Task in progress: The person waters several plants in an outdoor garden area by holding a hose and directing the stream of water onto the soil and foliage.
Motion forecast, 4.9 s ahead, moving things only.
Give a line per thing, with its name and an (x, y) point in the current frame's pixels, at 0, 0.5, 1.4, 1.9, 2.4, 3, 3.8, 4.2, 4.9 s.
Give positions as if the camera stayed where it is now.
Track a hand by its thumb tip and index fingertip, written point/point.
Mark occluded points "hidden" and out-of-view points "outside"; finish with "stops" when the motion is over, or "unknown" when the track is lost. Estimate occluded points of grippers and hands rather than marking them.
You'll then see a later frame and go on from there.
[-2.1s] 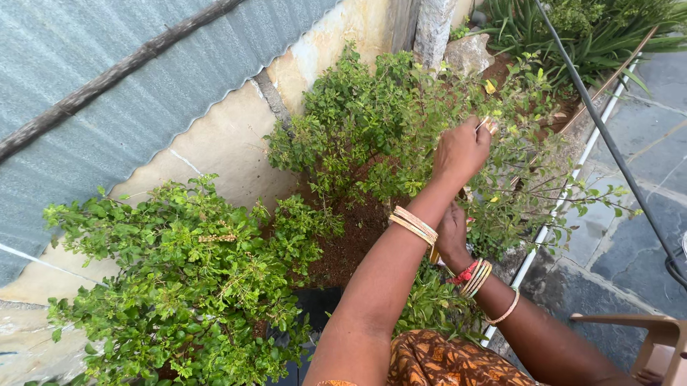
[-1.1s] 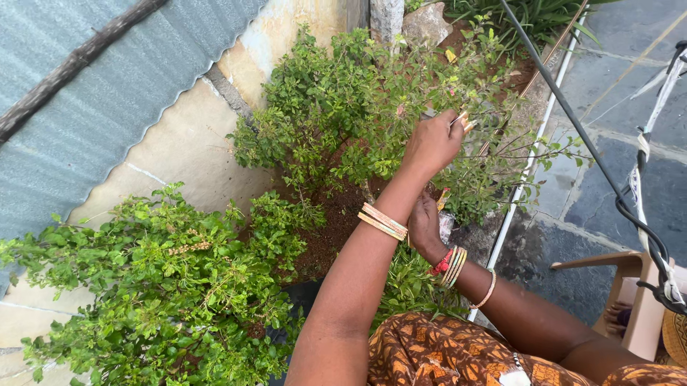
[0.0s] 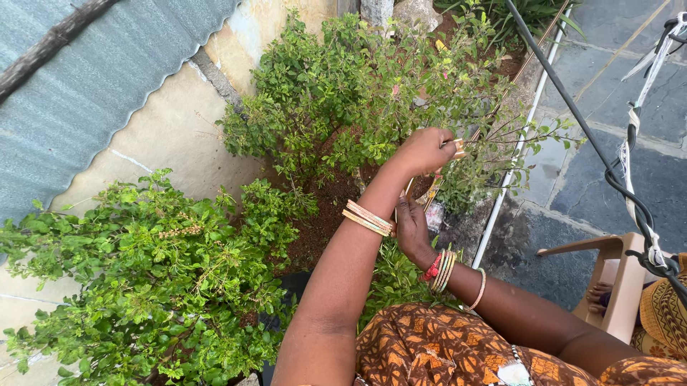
brown and white striped garden hose: (434, 188) (424, 195) (427, 185) (422, 189) (405, 141) (400, 158) (380, 178) (374, 179) (371, 182)
left hand: (454, 145)/(451, 150) (458, 47)/(453, 58) (472, 45)/(466, 47) (423, 48)/(422, 55) (384, 66)/(386, 72) (409, 87)/(408, 85) (377, 118)/(377, 125) (364, 123)/(369, 131) (358, 129)/(364, 133)
right hand: (400, 196)/(387, 205) (428, 133)/(411, 145) (434, 123)/(417, 125) (420, 127)/(408, 142) (403, 138)/(398, 159) (398, 156)/(388, 174) (377, 185)/(378, 208) (373, 187)/(376, 210) (371, 190)/(375, 212)

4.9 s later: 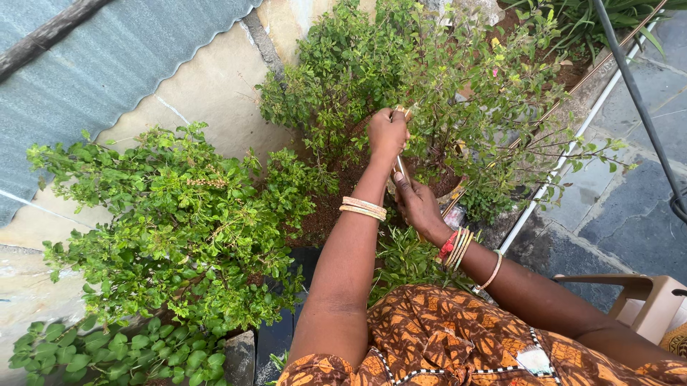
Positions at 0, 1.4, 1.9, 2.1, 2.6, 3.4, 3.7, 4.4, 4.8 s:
brown and white striped garden hose: (401, 168) (323, 189) (311, 199) (310, 202) (314, 226) (312, 243) (316, 237) (301, 211) (332, 204)
left hand: (399, 112)/(404, 117) (270, 176)/(275, 175) (258, 197)/(261, 193) (256, 197)/(263, 193) (244, 214)/(250, 210) (245, 229)/(252, 221) (249, 223)/(248, 215) (308, 209)/(288, 215) (364, 203)/(357, 198)
right hand: (401, 175)/(400, 199) (329, 193)/(352, 208) (320, 204)/(344, 213) (318, 207)/(331, 219) (303, 215)/(322, 230) (255, 221)/(262, 220) (247, 218)/(254, 222) (234, 207)/(250, 212) (254, 202)/(268, 210)

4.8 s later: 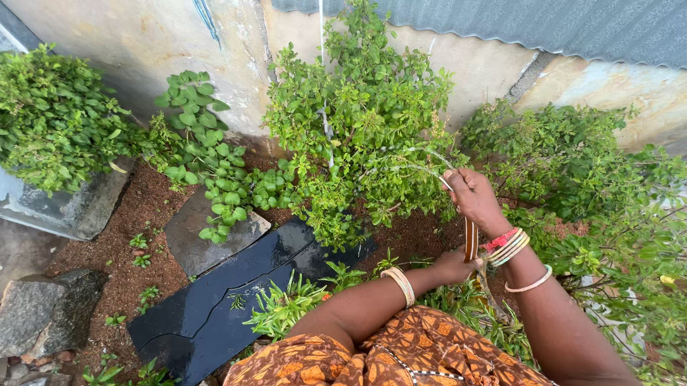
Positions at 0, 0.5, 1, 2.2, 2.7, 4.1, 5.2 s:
brown and white striped garden hose: (471, 236) (486, 230) (476, 237) (472, 231) (464, 221) (475, 226) (505, 235)
left hand: (481, 262)/(474, 253) (501, 253)/(495, 247) (487, 268)/(479, 264) (480, 260)/(471, 258) (478, 244)/(473, 243) (485, 258)/(475, 258) (500, 268)/(487, 263)
right hand: (447, 174)/(445, 189) (468, 146)/(461, 162) (456, 159)/(451, 174) (485, 144)/(474, 157) (451, 130)/(443, 148) (473, 138)/(464, 153) (570, 172)/(556, 175)

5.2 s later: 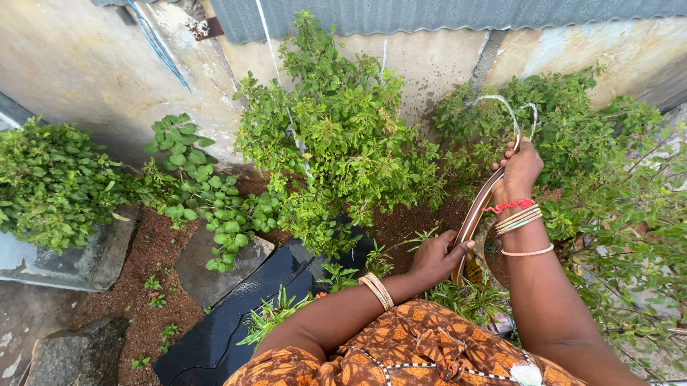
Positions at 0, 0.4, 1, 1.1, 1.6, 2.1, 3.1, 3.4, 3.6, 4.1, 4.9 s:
brown and white striped garden hose: (476, 211) (478, 215) (478, 219) (479, 218) (483, 222) (488, 222) (491, 227) (492, 227) (493, 225) (502, 205) (542, 214)
left hand: (472, 244)/(463, 241) (473, 247)/(464, 249) (472, 252)/(465, 252) (474, 254)/(465, 253) (478, 257)/(468, 254) (481, 258)/(471, 254) (482, 260)/(474, 258) (484, 264)/(477, 262) (484, 265)/(476, 261) (500, 239)/(495, 239) (528, 253)/(527, 241)
right hand: (527, 139)/(514, 145) (534, 155)/(523, 156) (521, 147)/(509, 153) (521, 147)/(509, 153) (520, 146)/(508, 154) (542, 153)/(526, 158) (556, 164)/(542, 167) (536, 155)/(522, 162) (532, 153)/(517, 161) (538, 120)/(524, 125) (604, 132)/(590, 138)

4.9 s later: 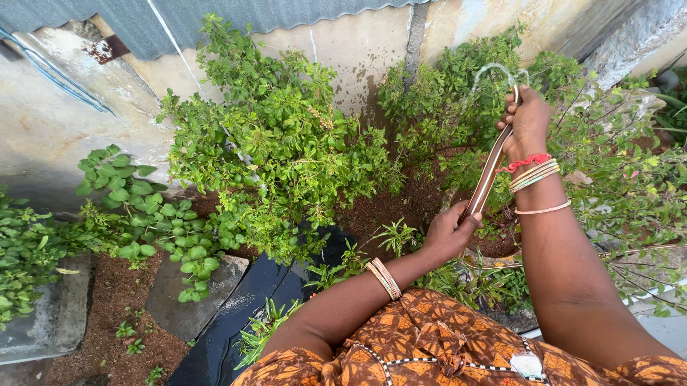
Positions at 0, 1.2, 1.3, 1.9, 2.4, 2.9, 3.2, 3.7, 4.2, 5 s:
brown and white striped garden hose: (486, 177) (481, 179) (481, 178) (481, 184) (482, 196) (482, 198) (480, 198) (484, 198) (484, 196) (458, 192)
left hand: (479, 217)/(478, 205) (472, 220)/(470, 206) (472, 220)/(469, 206) (471, 223)/(468, 210) (469, 229)/(467, 217) (468, 232)/(465, 219) (468, 232)/(463, 220) (470, 234)/(467, 223) (472, 230)/(468, 219) (460, 227)/(457, 216)
right hand: (526, 88)/(515, 95) (512, 93)/(503, 103) (512, 93)/(503, 103) (525, 107)/(515, 111) (540, 125)/(527, 129) (537, 125)/(524, 131) (538, 128)/(525, 133) (535, 128)/(524, 133) (536, 126)/(523, 131) (482, 103)/(468, 112)

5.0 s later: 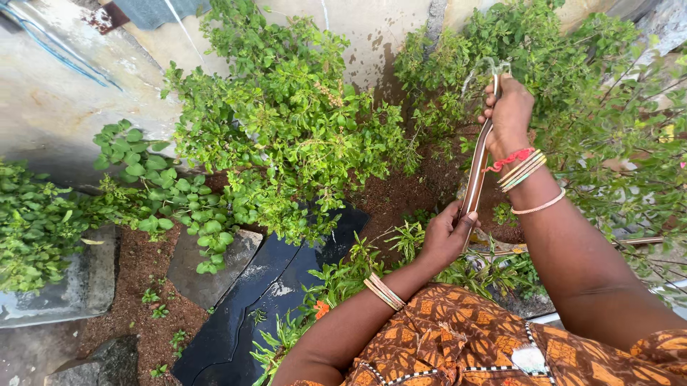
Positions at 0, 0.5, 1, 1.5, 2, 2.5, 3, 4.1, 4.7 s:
brown and white striped garden hose: (476, 177) (440, 182) (426, 180) (416, 179) (410, 177) (404, 177) (415, 178) (474, 177) (480, 183)
left hand: (476, 215)/(473, 202) (455, 217)/(451, 206) (449, 217)/(440, 206) (439, 210)/(432, 201) (433, 208)/(427, 197) (426, 204)/(420, 191) (437, 211)/(431, 201) (462, 219)/(458, 206) (465, 219)/(463, 207)
right hand: (510, 75)/(493, 86) (418, 86)/(413, 103) (385, 99)/(382, 117) (373, 95)/(370, 113) (354, 100)/(356, 120) (334, 106)/(343, 126) (350, 111)/(358, 130) (524, 101)/(509, 108) (549, 113)/(533, 116)

